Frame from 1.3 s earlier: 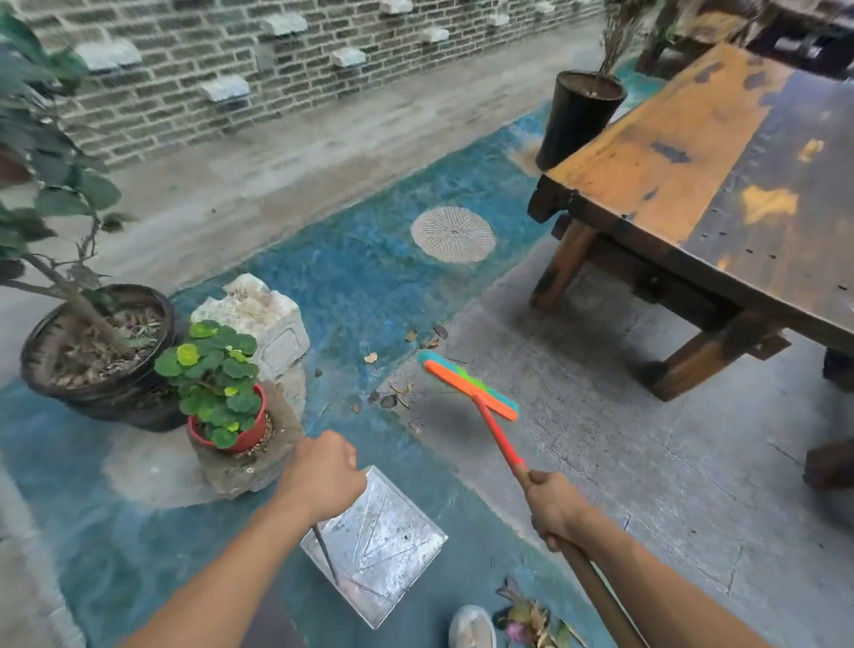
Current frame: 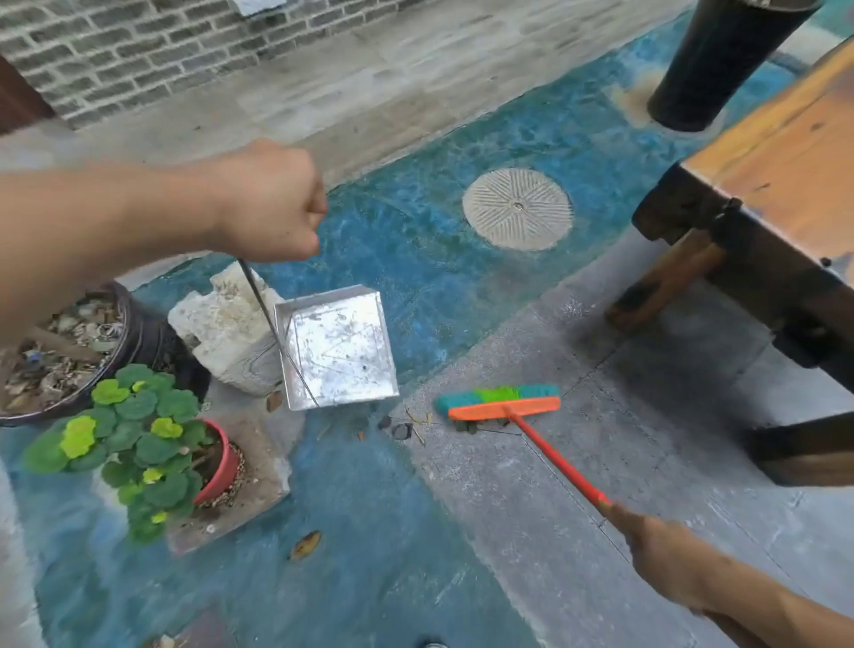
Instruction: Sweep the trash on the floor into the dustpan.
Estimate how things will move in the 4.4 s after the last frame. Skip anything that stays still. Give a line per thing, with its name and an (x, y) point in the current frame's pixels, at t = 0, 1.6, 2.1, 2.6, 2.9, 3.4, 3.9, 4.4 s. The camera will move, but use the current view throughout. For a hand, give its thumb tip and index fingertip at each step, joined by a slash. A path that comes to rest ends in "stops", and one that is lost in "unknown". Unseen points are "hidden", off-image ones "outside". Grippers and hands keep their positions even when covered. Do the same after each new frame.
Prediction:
broom with orange head and wooden handle: (580, 481) outside outside outside outside (430, 560) (472, 641) (320, 491)
metal dustpan with long handle: (335, 347) outside outside outside outside outside outside outside
left hand: (298, 234)/(281, 227) outside outside outside outside outside outside outside
right hand: (636, 533)/(601, 494) outside outside outside outside (481, 619)/(464, 574) outside (350, 532)/(356, 507)

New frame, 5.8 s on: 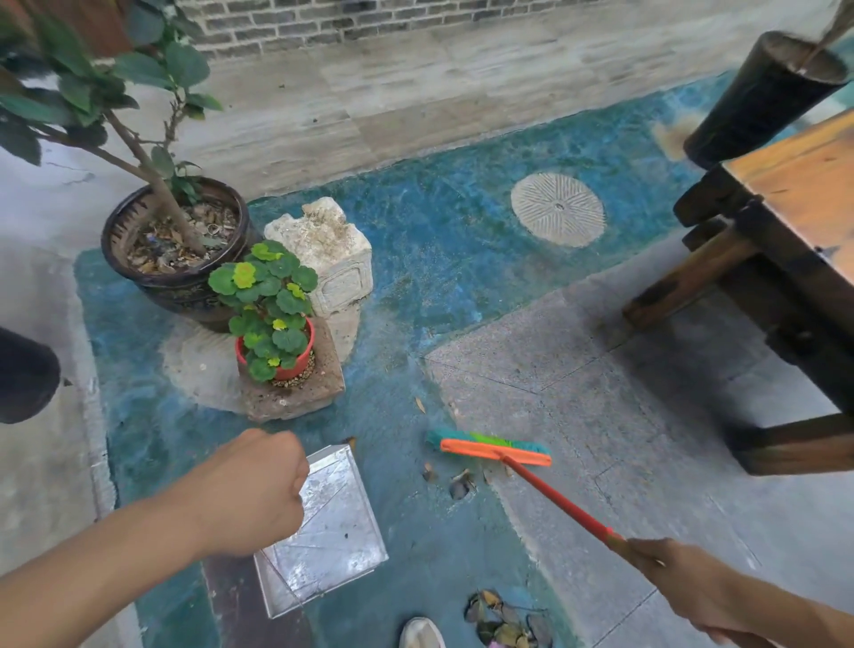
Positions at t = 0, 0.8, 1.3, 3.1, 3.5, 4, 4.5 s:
broom with orange head and wooden handle: (583, 517) (427, 324) (450, 307) (569, 504) outside (529, 567) outside
metal dustpan with long handle: (320, 532) (379, 419) (449, 331) (351, 516) outside outside outside
left hand: (269, 494)/(260, 470) (339, 410)/(331, 416) (420, 357)/(426, 359) (303, 508)/(296, 505) outside outside outside
right hand: (611, 534)/(610, 548) (459, 350)/(458, 350) (481, 337)/(466, 328) (623, 559)/(589, 523) outside (565, 631)/(554, 604) outside

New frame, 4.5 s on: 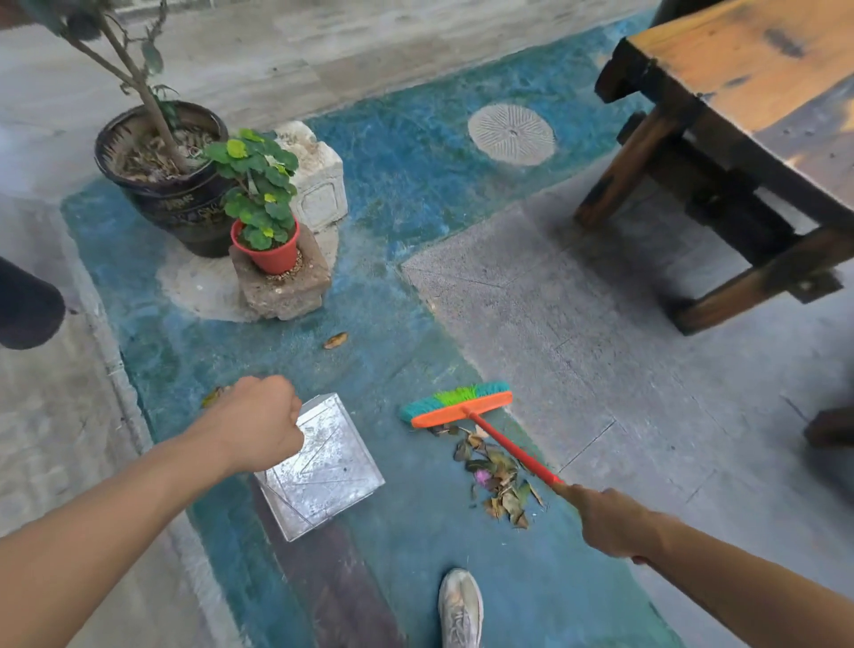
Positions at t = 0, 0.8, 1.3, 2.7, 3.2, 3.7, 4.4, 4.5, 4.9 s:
broom with orange head and wooden handle: (536, 466) (577, 510) (507, 447) (349, 377) (370, 411) (319, 397) (554, 473) (569, 462) (573, 447)
metal dustpan with long handle: (319, 466) (343, 548) (324, 542) outside (23, 514) (79, 480) (192, 486) (230, 473) (342, 466)
left hand: (270, 434)/(266, 429) (285, 506)/(280, 509) (246, 534)/(240, 534) outside outside (17, 467)/outside (106, 437)/(85, 431) (134, 428)/(117, 424) (242, 409)/(228, 396)
right hand: (600, 518)/(560, 487) (644, 562)/(614, 538) (570, 485)/(544, 463) (394, 393)/(378, 374) (395, 433)/(392, 420) (367, 425)/(345, 400) (633, 502)/(587, 464) (642, 504)/(599, 469) (606, 498)/(586, 473)

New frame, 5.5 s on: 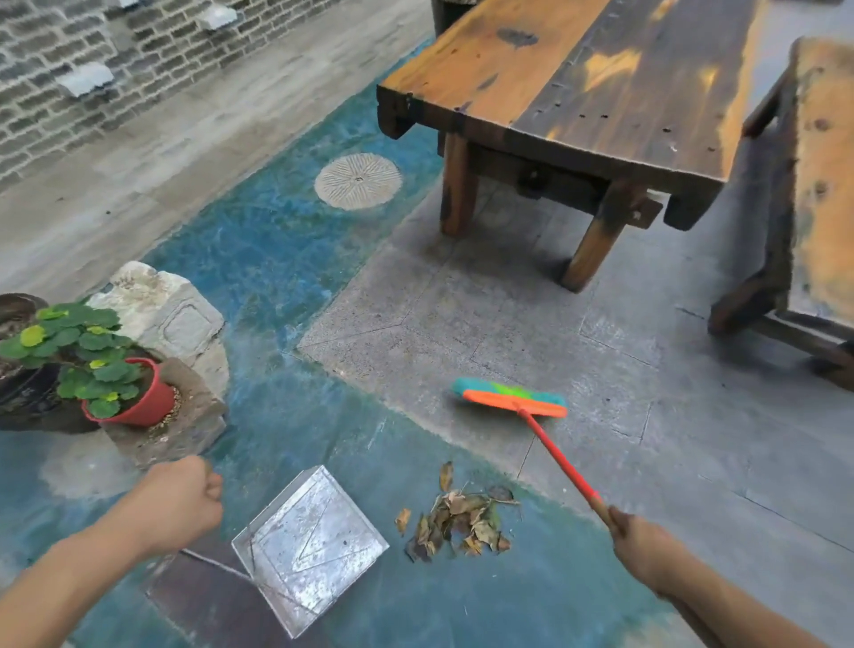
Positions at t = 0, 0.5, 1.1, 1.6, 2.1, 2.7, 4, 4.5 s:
broom with orange head and wooden handle: (575, 477) (476, 602) outside (416, 559) (252, 591) outside (314, 557) outside
metal dustpan with long handle: (310, 549) (281, 513) (281, 539) (292, 523) (276, 506) (258, 555) (232, 554) (230, 540)
pile of dry leaves: (458, 521) (458, 521) (458, 521) (458, 521) (381, 550) (296, 538) stops
left hand: (196, 509)/(181, 494) (243, 465)/(237, 456) (256, 497)/(250, 499) (282, 477)/(276, 482) (310, 464)/(309, 462) (274, 511)/(268, 515) (240, 493)/(230, 500) (254, 491)/(245, 496)
right hand: (611, 528)/(599, 514) outside/(467, 631) outside (395, 615)/(404, 603) outside/(223, 630) outside (295, 606)/(290, 610) outside

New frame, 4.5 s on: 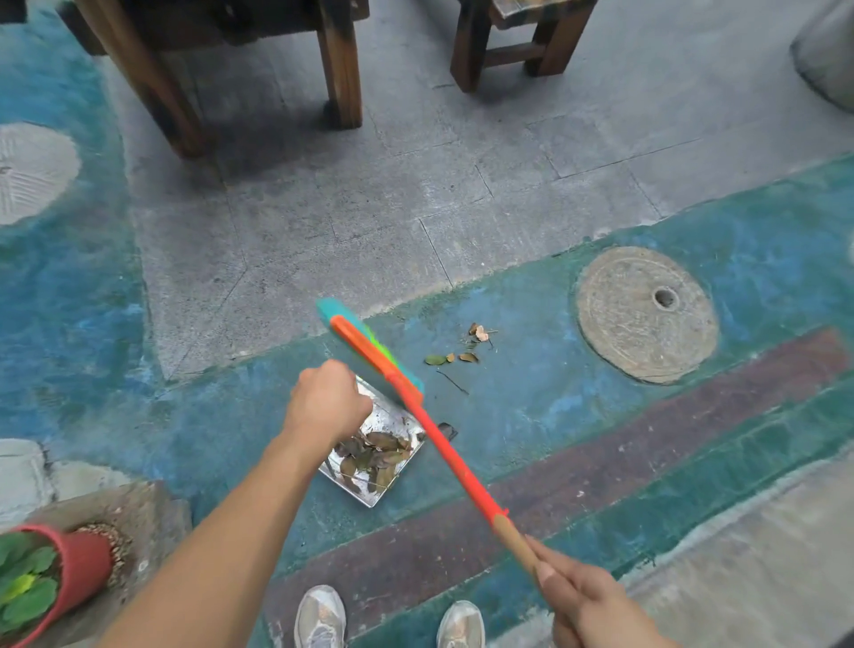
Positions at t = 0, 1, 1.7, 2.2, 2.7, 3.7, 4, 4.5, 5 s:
broom with orange head and wooden handle: (470, 481) (452, 527) (495, 500) (422, 575) (509, 490) (475, 461) (405, 375) (406, 465) (432, 464)
metal dustpan with long handle: (372, 445) (386, 444) (370, 494) (350, 529) (384, 529) (330, 497) (327, 503) (345, 527) (340, 533)
pile of dry leaves: (372, 457) (372, 457) (372, 457) (372, 457) (372, 457) (352, 494) (343, 513) (348, 562) (348, 562)
left hand: (344, 399)/(343, 407) (364, 384)/(363, 392) (343, 454)/(346, 461) (355, 465)/(350, 479) (388, 470)/(343, 492) (321, 534)/(270, 557) (279, 537)/(267, 557) (288, 503)/(290, 514) (280, 528)/(277, 536)
right hand: (539, 567)/(499, 535) (516, 616)/(482, 580) (499, 563)/(499, 561) (439, 647)/outside (542, 553)/(524, 548) (544, 547)/(512, 508) (454, 415)/(449, 427) (460, 489)/(457, 506) (505, 484)/(481, 491)

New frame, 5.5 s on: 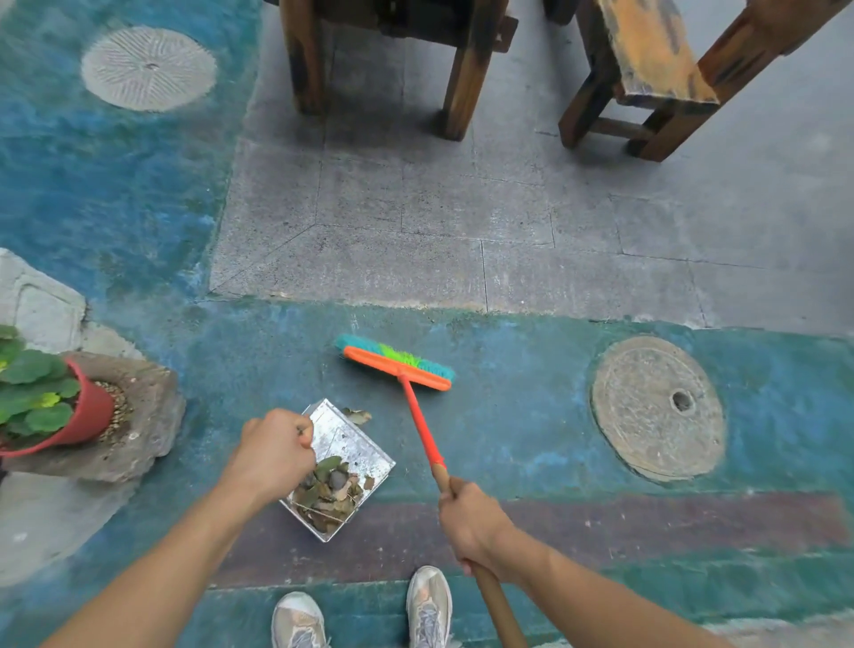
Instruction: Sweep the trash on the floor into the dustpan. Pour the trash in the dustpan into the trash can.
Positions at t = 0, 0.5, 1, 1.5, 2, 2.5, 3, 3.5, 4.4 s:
broom with orange head and wooden handle: (430, 444) (398, 522) (372, 533) (465, 465) hidden hidden hidden hidden hidden
metal dustpan with long handle: (335, 469) (305, 481) (288, 487) (263, 538) hidden hidden hidden hidden hidden
pile of dry leaves: (330, 490) (306, 495) (286, 504) (256, 573) hidden hidden hidden hidden hidden
left hand: (284, 453)/(287, 456) (274, 479)/(276, 484) (259, 479)/(256, 486) (193, 599)/(175, 617) unknown
right hand: (448, 492)/(437, 491) (460, 583)/(422, 549) (392, 609)/(385, 604) (565, 528)/(515, 527) unknown

